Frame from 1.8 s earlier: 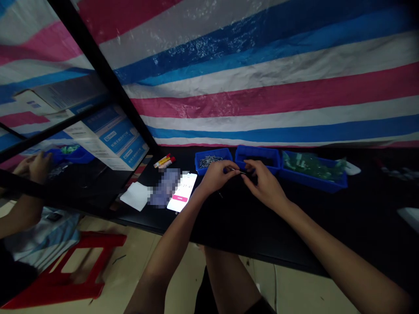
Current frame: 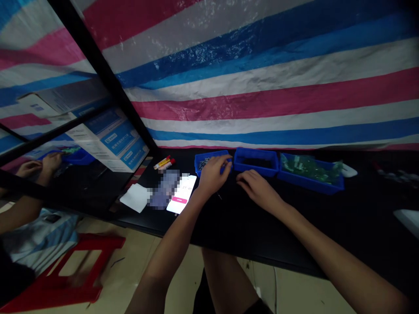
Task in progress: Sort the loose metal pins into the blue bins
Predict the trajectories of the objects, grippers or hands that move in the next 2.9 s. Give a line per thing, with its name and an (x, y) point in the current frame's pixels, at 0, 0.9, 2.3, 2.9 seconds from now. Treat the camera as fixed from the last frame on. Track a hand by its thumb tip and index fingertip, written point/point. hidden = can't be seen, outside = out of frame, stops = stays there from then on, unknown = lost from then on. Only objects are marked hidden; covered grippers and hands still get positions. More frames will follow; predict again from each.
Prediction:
left hand: (231, 164)/(233, 158) (240, 173)/(240, 173) (238, 168)/(236, 167) (239, 173)/(238, 172)
right hand: (239, 182)/(237, 183) (245, 175)/(244, 174) (239, 192)/(230, 193) (245, 184)/(237, 183)

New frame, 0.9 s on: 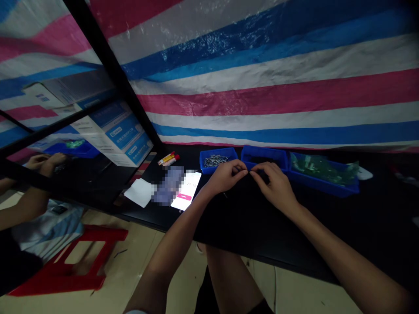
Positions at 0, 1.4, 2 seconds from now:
right hand: (253, 174)/(251, 172) (245, 191)/(236, 192) (251, 183)/(244, 182)

